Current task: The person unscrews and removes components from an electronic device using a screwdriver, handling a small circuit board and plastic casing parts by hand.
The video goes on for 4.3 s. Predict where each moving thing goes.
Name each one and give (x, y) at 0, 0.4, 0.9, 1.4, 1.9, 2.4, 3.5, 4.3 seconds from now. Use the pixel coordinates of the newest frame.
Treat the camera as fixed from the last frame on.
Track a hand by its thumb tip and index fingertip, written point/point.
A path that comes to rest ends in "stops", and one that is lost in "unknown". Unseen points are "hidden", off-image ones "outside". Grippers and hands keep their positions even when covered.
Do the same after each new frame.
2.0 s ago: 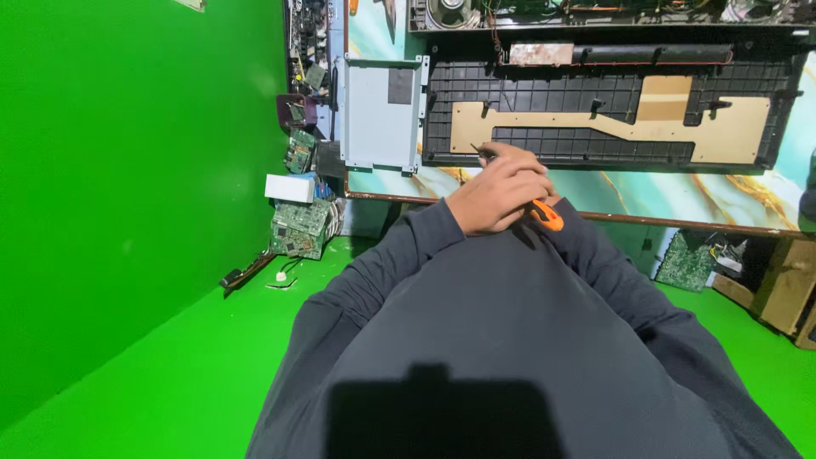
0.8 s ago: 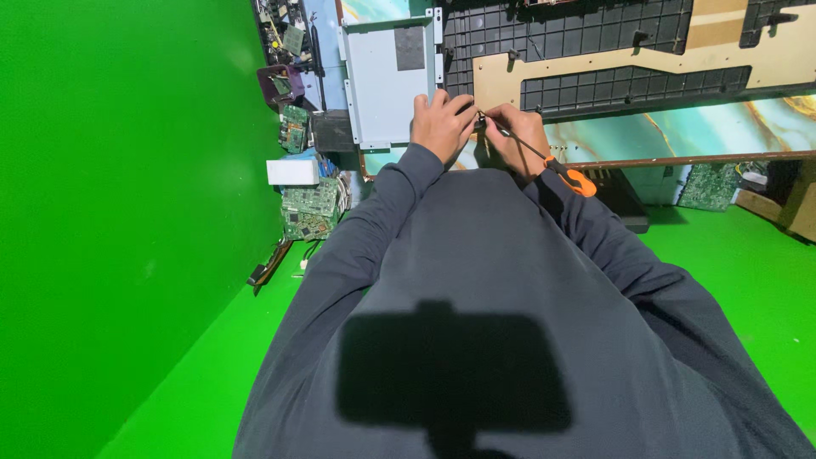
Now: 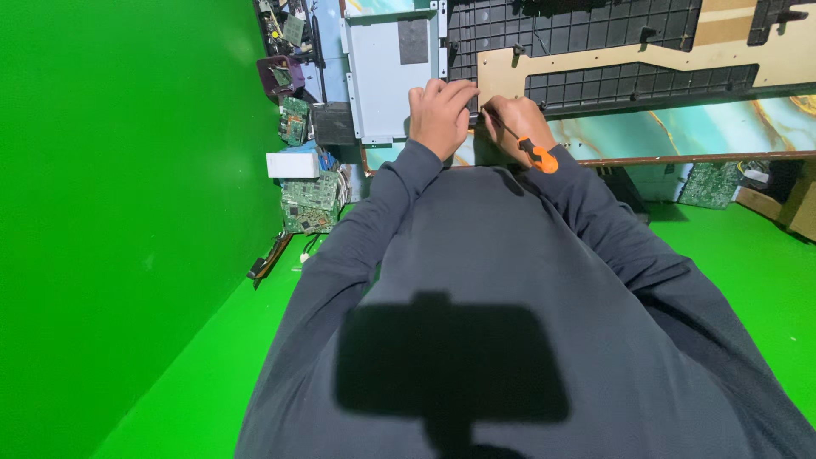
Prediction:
orange and black screwdriver: (523, 143) (533, 142) (517, 124) (508, 142) (508, 147) (505, 143) (502, 150) (495, 142)
left hand: (464, 110)/(478, 90) (519, 159)/(546, 125) (498, 131)/(526, 99) (508, 148)/(523, 109) (519, 142)/(527, 122) (523, 141)/(526, 122) (528, 148)/(528, 129) (525, 130)/(515, 122)
right hand: (487, 115)/(488, 110) (484, 123)/(485, 114) (521, 111)/(521, 79) (520, 155)/(515, 128) (516, 158)/(513, 130) (514, 156)/(516, 133) (506, 159)/(505, 143) (506, 160)/(497, 138)

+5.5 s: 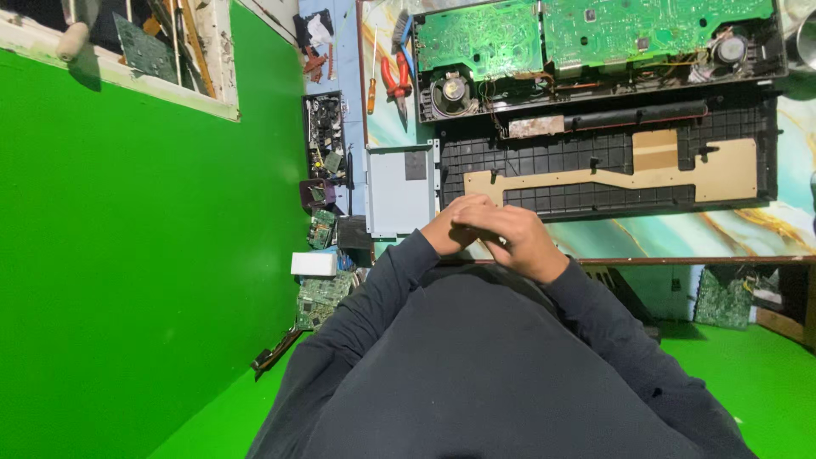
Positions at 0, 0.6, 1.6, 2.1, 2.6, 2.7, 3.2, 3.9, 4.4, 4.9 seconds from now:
orange and black screwdriver: (467, 226) (467, 227) (469, 228) (463, 230) (468, 224) (467, 225) (479, 222) (508, 224) (516, 208) (515, 199)
left hand: (490, 228)/(493, 219) (487, 231)/(491, 222) (489, 228)/(486, 215) (477, 231)/(479, 218) (485, 230)/(485, 218) (485, 232)/(486, 220) (501, 217)/(499, 209) (540, 245)/(531, 228) (455, 191)/(457, 179) (454, 189)/(455, 174)
right hand: (475, 234)/(464, 214) (469, 234)/(458, 215) (464, 240)/(461, 217) (467, 239)/(457, 223) (465, 233)/(466, 217) (465, 233)/(467, 216) (498, 216)/(493, 190) (471, 190)/(473, 178) (464, 175)/(468, 172) (462, 171)/(466, 168)

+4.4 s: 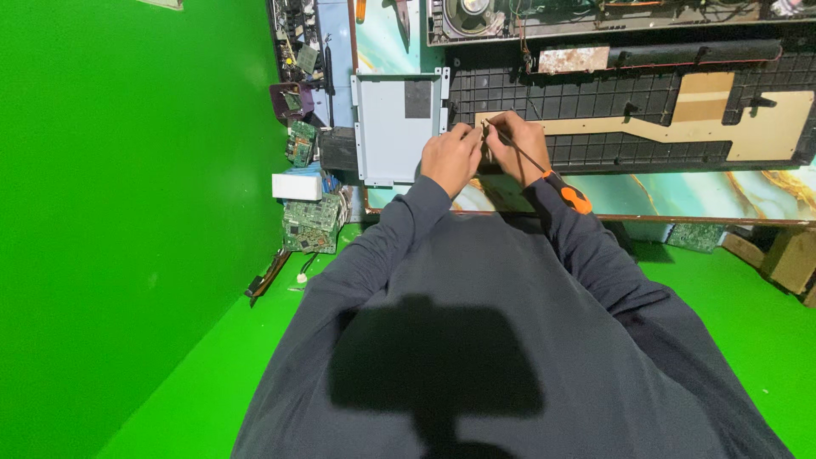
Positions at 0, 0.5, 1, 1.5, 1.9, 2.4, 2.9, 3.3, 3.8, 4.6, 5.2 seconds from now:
orange and black screwdriver: (544, 171) (546, 160) (539, 154) (520, 148) (514, 157) (505, 170) (516, 162) (515, 160) (526, 149) (516, 149) (526, 151)
left hand: (477, 146)/(480, 131) (474, 140)/(477, 122) (470, 138)/(474, 113) (472, 136)/(475, 117) (497, 156)/(496, 117) (530, 173)/(516, 165) (531, 160)/(531, 144) (528, 155)/(524, 143) (542, 151)/(533, 139) (535, 142)/(532, 131) (539, 135)/(538, 126)
right hand: (489, 126)/(493, 122) (487, 121)/(491, 117) (481, 119)/(482, 113) (481, 117)/(484, 117) (481, 128)/(483, 126) (479, 137)/(483, 112) (541, 181)/(528, 152) (527, 181)/(528, 157) (534, 163)/(539, 147) (531, 174)/(523, 145) (533, 162)/(534, 141)

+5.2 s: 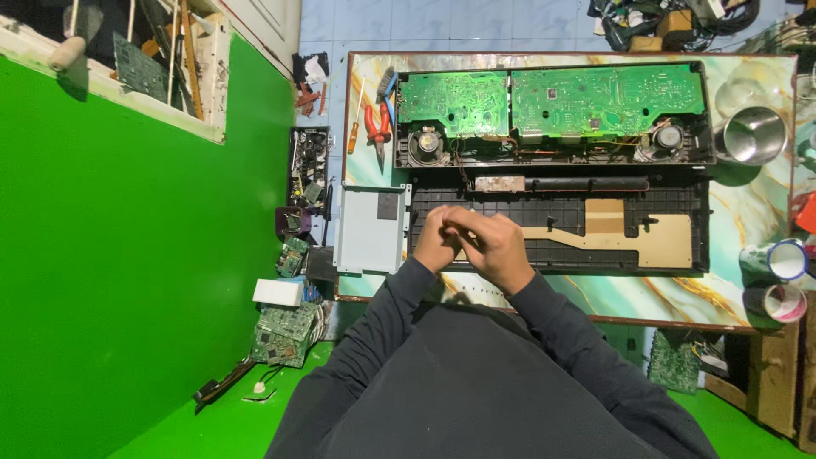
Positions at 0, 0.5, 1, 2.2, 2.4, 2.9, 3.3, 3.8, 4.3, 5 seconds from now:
orange and black screwdriver: (454, 231) (464, 239) (456, 227) (441, 227) (445, 229) (453, 234) (453, 230) (448, 228) (452, 211) (450, 215)
right hand: (453, 231)/(449, 214) (464, 237)/(451, 217) (456, 225)/(449, 209) (440, 231)/(440, 216) (450, 232)/(441, 214) (449, 235)/(443, 216) (453, 233)/(448, 214) (444, 234)/(433, 208) (447, 215)/(449, 198) (440, 218)/(440, 208)

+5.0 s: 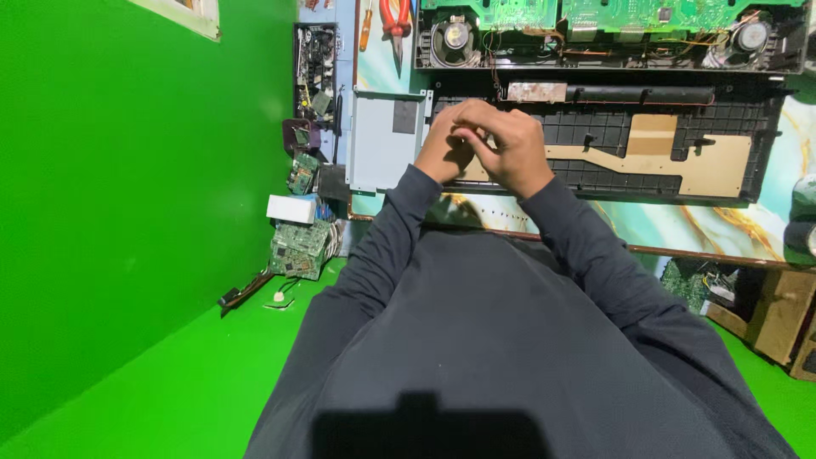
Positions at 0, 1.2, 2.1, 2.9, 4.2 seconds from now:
orange and black screwdriver: (469, 131) (456, 122) (529, 199) (529, 179) (504, 182)
left hand: (484, 130)/(485, 123) (471, 127)/(473, 114) (558, 205)/(564, 174) (463, 175)/(464, 131) (462, 176)/(466, 132)
right hand: (458, 134)/(459, 121) (448, 126)/(456, 110) (488, 144)/(498, 136) (475, 144)/(480, 141) (472, 140)/(477, 140)

